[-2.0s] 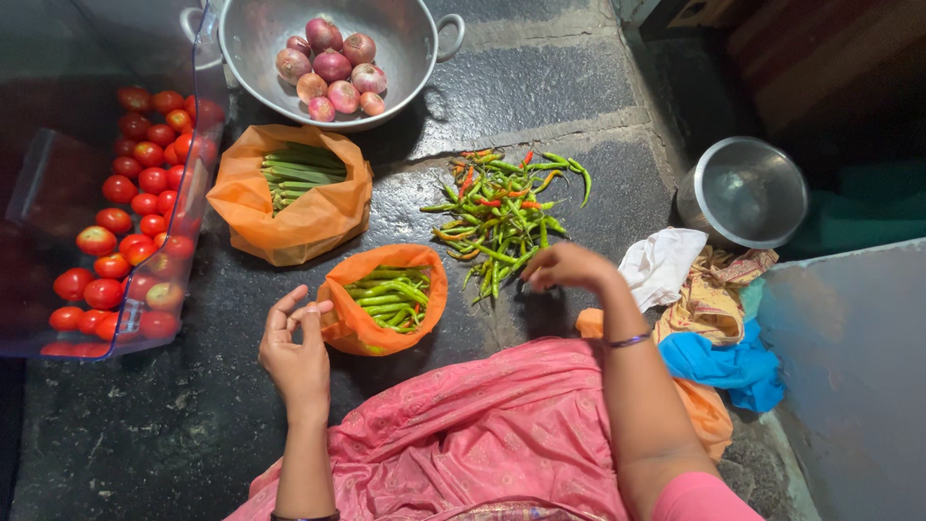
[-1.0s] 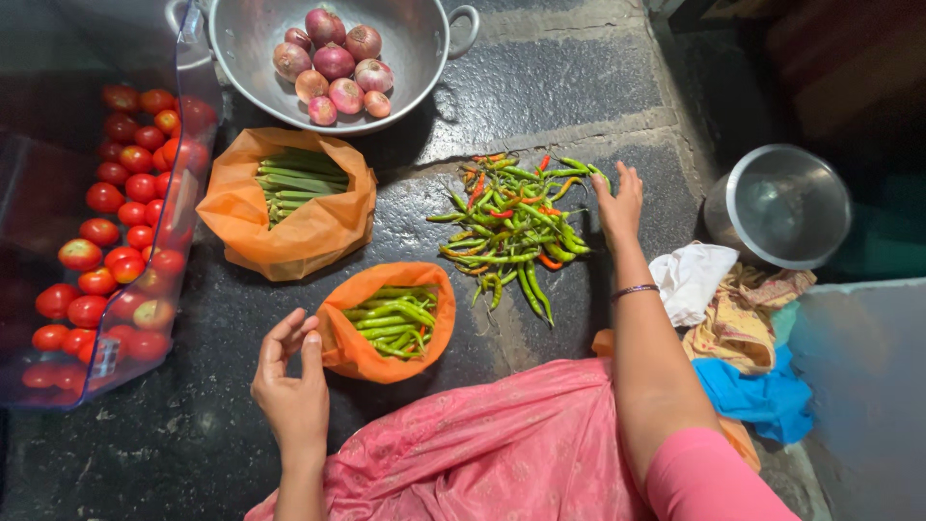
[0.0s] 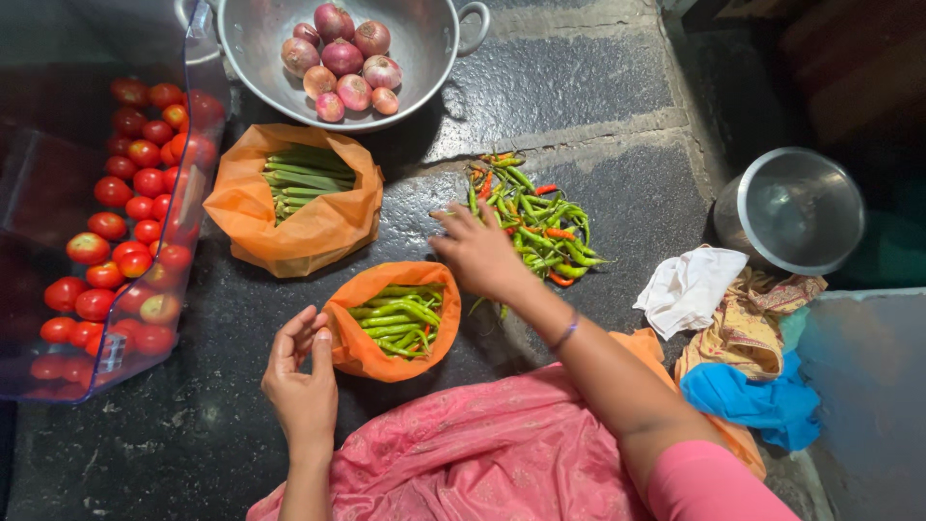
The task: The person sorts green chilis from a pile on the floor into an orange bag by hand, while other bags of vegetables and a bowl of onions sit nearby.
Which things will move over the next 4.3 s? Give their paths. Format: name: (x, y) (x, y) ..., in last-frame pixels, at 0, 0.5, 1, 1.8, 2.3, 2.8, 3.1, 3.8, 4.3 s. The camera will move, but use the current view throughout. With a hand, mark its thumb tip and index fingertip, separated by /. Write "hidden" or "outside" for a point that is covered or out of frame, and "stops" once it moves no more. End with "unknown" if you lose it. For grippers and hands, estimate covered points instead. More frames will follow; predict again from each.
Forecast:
pile of green and red chilis: (528, 227) (515, 243) stops
curved green chili: hidden hidden hidden (578, 211) (394, 326) hidden hidden hidden hidden
left hand: (323, 331)/(312, 311) (323, 333)/(314, 310) (326, 335)/(317, 315) (354, 336)/(329, 306) (356, 354)/(350, 306) (351, 355)/(328, 298) (357, 358)/(332, 296) (375, 375)/(341, 307) (398, 371)/(380, 370)
right hand: (452, 263)/(435, 242) (564, 255)/(562, 230) (547, 253)/(550, 250) (612, 213)/(615, 221) (416, 333)/(403, 311) (419, 305)/(411, 291) (410, 332)/(392, 313) (444, 300)/(417, 272) (434, 333)/(411, 321)

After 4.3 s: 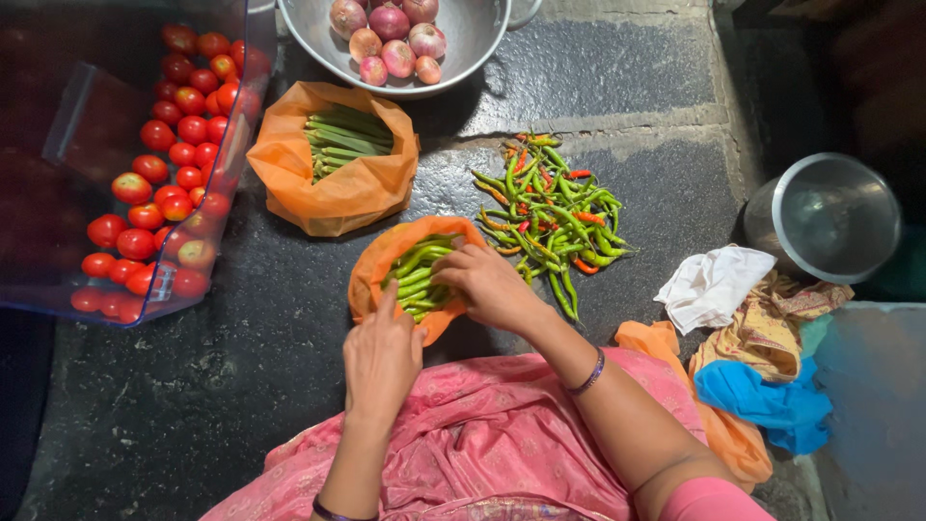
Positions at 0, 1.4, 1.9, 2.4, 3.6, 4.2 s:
slender green chili: hidden hidden hidden (487, 227) (438, 239) hidden
left hand: (424, 332)/(406, 329) (401, 318)/(410, 284) (412, 340)/(421, 330) (403, 333)/(416, 309) (390, 332)/(386, 279) (390, 321)/(364, 259)
right hand: (460, 299)/(438, 285) (584, 198)/(590, 195) (446, 286)/(452, 273) (464, 251)/(471, 258) (475, 278)/(444, 261) (436, 285)/(424, 276)

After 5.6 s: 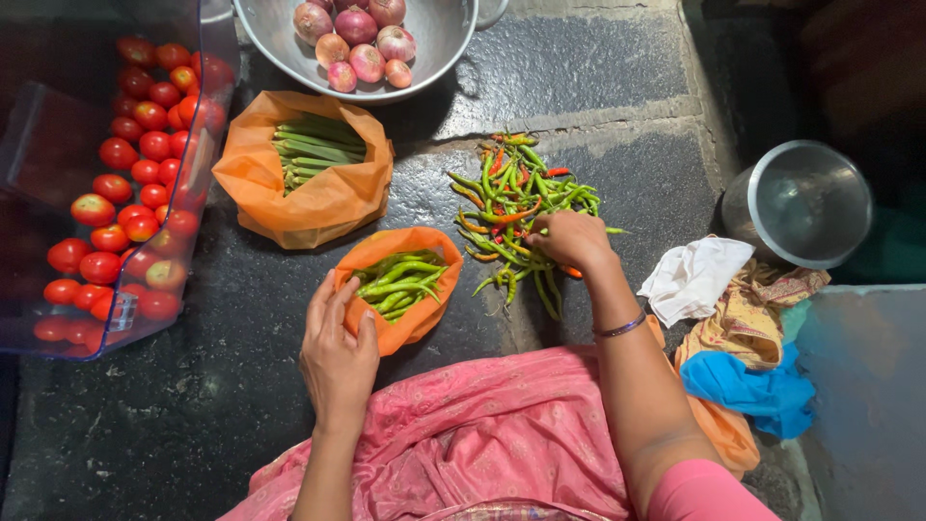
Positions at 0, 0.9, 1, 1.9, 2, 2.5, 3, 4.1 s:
long green chili: hidden (527, 198) (466, 237) (366, 265) (362, 270) hidden hidden hidden
left hand: (366, 314)/(352, 280) (364, 317)/(339, 271) (358, 322)/(332, 270) (357, 324)/(327, 267) (354, 322)/(323, 262) (355, 322)/(333, 268) (424, 347)/(412, 302) (379, 311)/(376, 290)
right hand: (532, 241)/(534, 231) (575, 187)/(568, 183) (509, 229)/(501, 225) (403, 287)/(385, 260) (399, 289)/(381, 259) (437, 266)/(435, 246) (455, 263)/(438, 253) (623, 210)/(620, 204)

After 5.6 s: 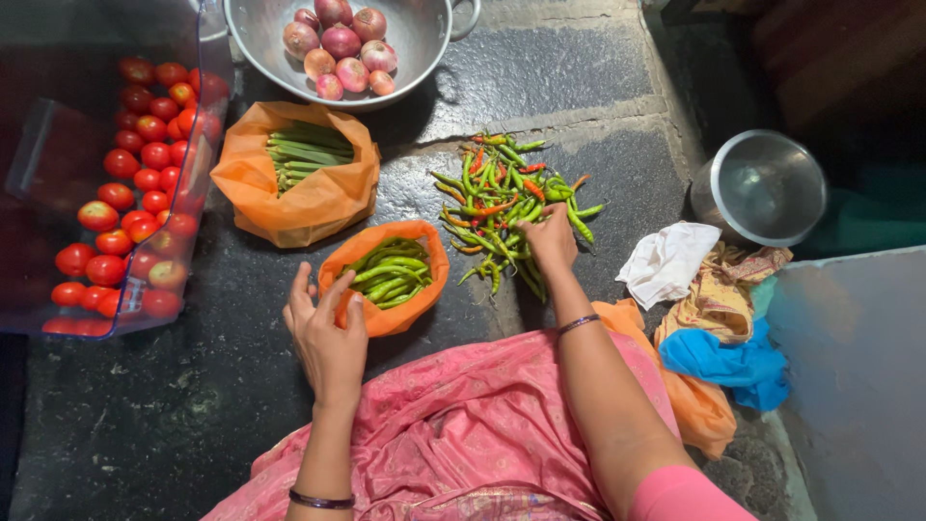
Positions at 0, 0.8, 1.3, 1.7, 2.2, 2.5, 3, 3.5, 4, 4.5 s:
green chili: hidden (522, 217) (426, 260) (374, 279) hidden hidden hidden hidden hidden hidden
green chili: hidden hidden hidden hidden hidden hidden hidden (536, 217) (355, 266) hidden
left hand: (358, 300)/(350, 274) (346, 319)/(326, 271) (347, 315)/(323, 265) (347, 313)/(323, 265) (357, 306)/(327, 268) (354, 311)/(322, 268) stops
right hand: (523, 225)/(550, 213) (531, 238)/(538, 228) (434, 271)/(431, 261) (391, 293)/(377, 282) (534, 267)/(528, 259) (516, 249)/(530, 224) (516, 248)/(518, 220) (543, 220)/(546, 202) (390, 284)/(375, 269) (413, 279)/(389, 254)

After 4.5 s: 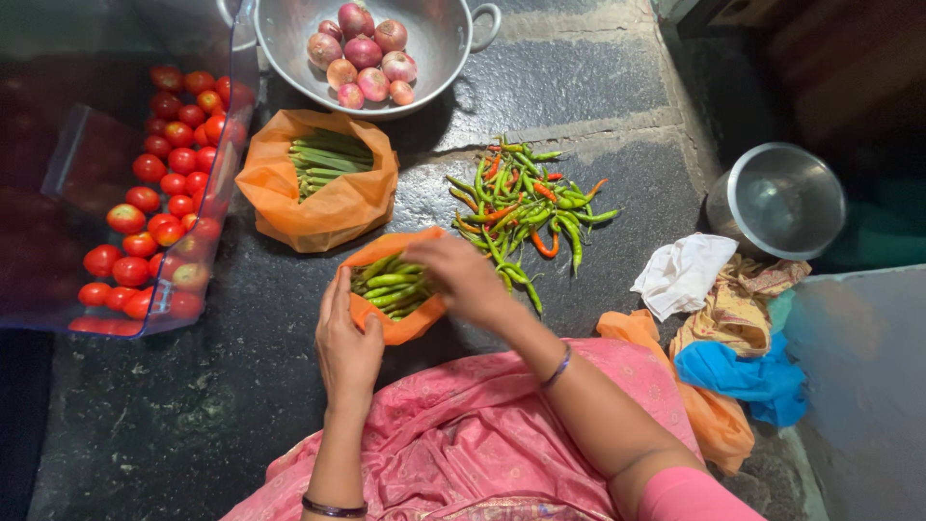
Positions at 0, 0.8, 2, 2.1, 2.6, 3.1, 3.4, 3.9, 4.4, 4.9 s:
small orange bag of green chilis: (395, 285) (401, 282) (401, 296) (406, 325) (426, 399) (399, 320) (391, 287) (408, 286) (404, 301) (405, 297)
left hand: (369, 314)/(341, 265) (374, 312)/(343, 265) (374, 323)/(346, 272) (375, 349)/(345, 298) (396, 428)/(372, 365) (375, 344)/(345, 287) (353, 319)/(321, 262) (352, 321)/(345, 267) (357, 326)/(348, 268) (360, 328)/(362, 283)
right hand: (433, 282)/(410, 257) (563, 235)/(576, 222) (434, 292)/(422, 281) (446, 324)/(436, 316) (465, 398)/(448, 385) (418, 335)/(416, 273) (434, 288)/(434, 233) (447, 249)/(436, 236) (499, 224)/(501, 202) (522, 216)/(523, 200)

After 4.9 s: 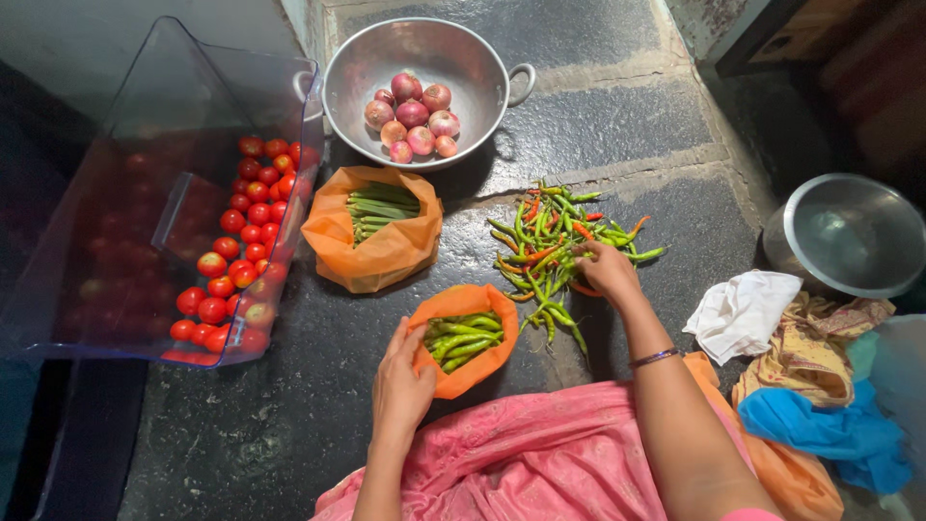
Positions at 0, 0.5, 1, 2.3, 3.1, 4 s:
pile of green and red chilis: (558, 246) (558, 246) (558, 246) (558, 246) (558, 246) (565, 222)
thick green chili: hidden (610, 240) (660, 190) (427, 328) hidden hidden
left hand: (422, 366)/(424, 324) (421, 360)/(419, 322) (419, 358)/(417, 321) (421, 362)/(404, 307) (423, 352)/(404, 307) (399, 334)/(389, 311)
right hand: (576, 263)/(577, 248) (606, 253)/(624, 243) (653, 223)/(671, 198) (449, 343)/(428, 314) (524, 335)/(510, 322) (553, 253)/(591, 205)

